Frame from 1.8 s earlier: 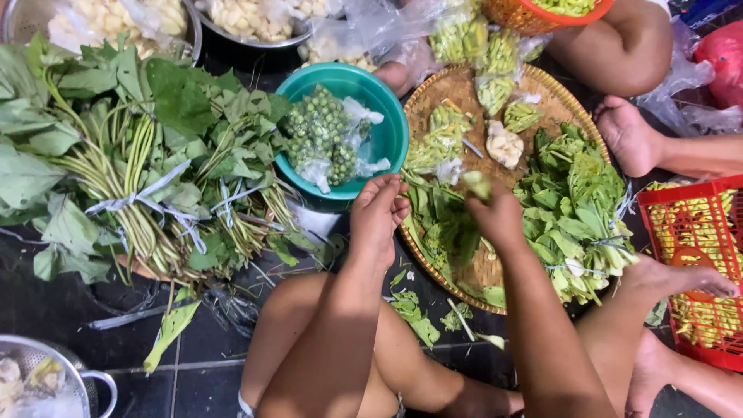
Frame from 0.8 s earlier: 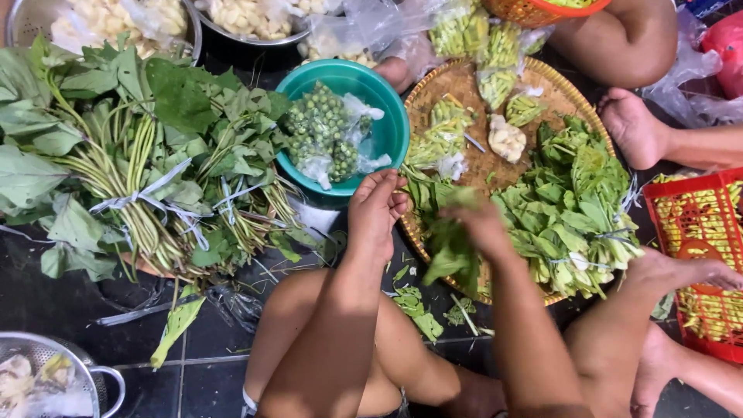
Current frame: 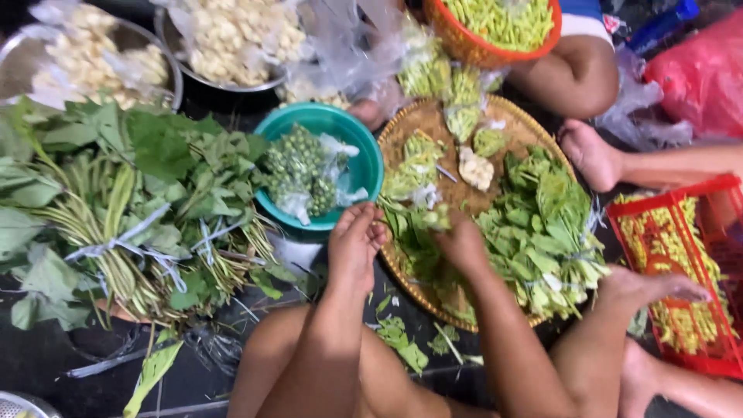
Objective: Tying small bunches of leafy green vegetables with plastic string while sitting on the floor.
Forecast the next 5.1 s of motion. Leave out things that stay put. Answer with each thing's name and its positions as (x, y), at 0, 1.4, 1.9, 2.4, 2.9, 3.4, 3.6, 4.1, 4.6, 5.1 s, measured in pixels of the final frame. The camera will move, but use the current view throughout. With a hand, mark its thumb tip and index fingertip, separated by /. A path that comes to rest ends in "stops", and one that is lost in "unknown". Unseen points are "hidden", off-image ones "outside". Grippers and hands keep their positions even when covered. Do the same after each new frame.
small bunch of leafy greens: (427, 238) (542, 374) (577, 392) (532, 399) (524, 413) outside outside (270, 413) (326, 369) outside
thin pale blue plastic string: hidden hidden hidden (415, 373) (346, 387) (292, 380) (250, 384) (196, 391) outside outside
left hand: (370, 205)/(370, 204) (393, 346)/(389, 340) (386, 320)/(377, 321) (425, 343)/(422, 325) (354, 353)/(350, 310) (264, 385)/(246, 355) outside/(231, 398) outside/(212, 403) outside outside
right hand: (433, 240)/(441, 221) (559, 357)/(566, 342) (620, 395)/(616, 379) (556, 389)/(556, 386) (546, 400)/(550, 400) (517, 406)/(524, 402) (483, 413)/(497, 401) outside (320, 379)/(327, 359) outside

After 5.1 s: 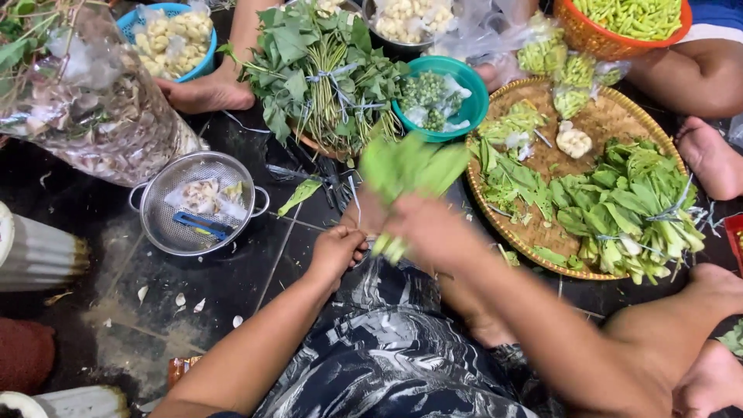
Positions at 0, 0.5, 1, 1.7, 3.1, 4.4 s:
small bunch of leafy greens: (406, 186) (371, 214) (373, 215) (386, 210) (384, 218) (388, 220)
thin pale blue plastic string: (360, 230) (355, 241) (357, 245) (408, 237) (388, 235) (391, 234)
left hand: (362, 238)/(364, 238) (358, 246)/(355, 237) (342, 243)/(344, 238) (397, 237)/(396, 233) (389, 226)/(390, 220) (383, 233)/(386, 231)
right hand: (399, 231)/(382, 228) (374, 255)/(370, 253) (372, 257)/(367, 253) (398, 272)/(373, 254) (390, 243)/(394, 243) (399, 236)/(405, 238)

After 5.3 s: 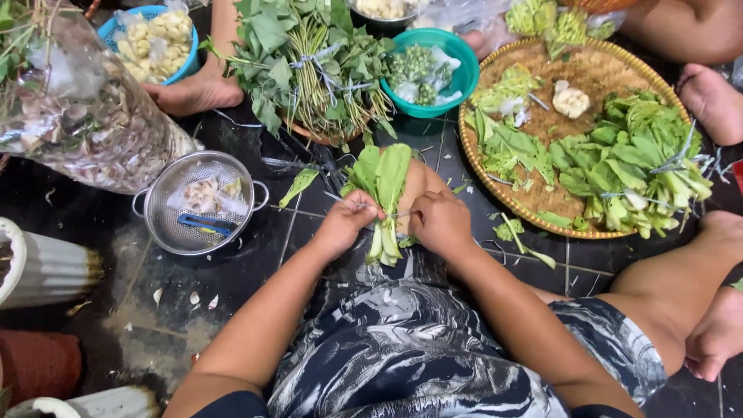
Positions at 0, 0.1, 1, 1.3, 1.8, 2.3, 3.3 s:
small bunch of leafy greens: (383, 200) (384, 204) (385, 203) (387, 204) (385, 207) (383, 206) (432, 185)
thin pale blue plastic string: (391, 216) (393, 219) (391, 215) (388, 211) (386, 219) (388, 219) (443, 208)
left hand: (375, 208)/(376, 209) (379, 212)/(381, 213) (392, 215)/(390, 213) (387, 221)/(389, 201) (383, 220)/(378, 193) (383, 219)/(387, 216) (425, 212)/(426, 207)
right hand: (415, 215)/(416, 213) (415, 218)/(417, 215) (395, 225)/(400, 225) (395, 224)/(397, 216) (391, 223)/(392, 220) (391, 223)/(394, 223) (414, 227)/(421, 203)

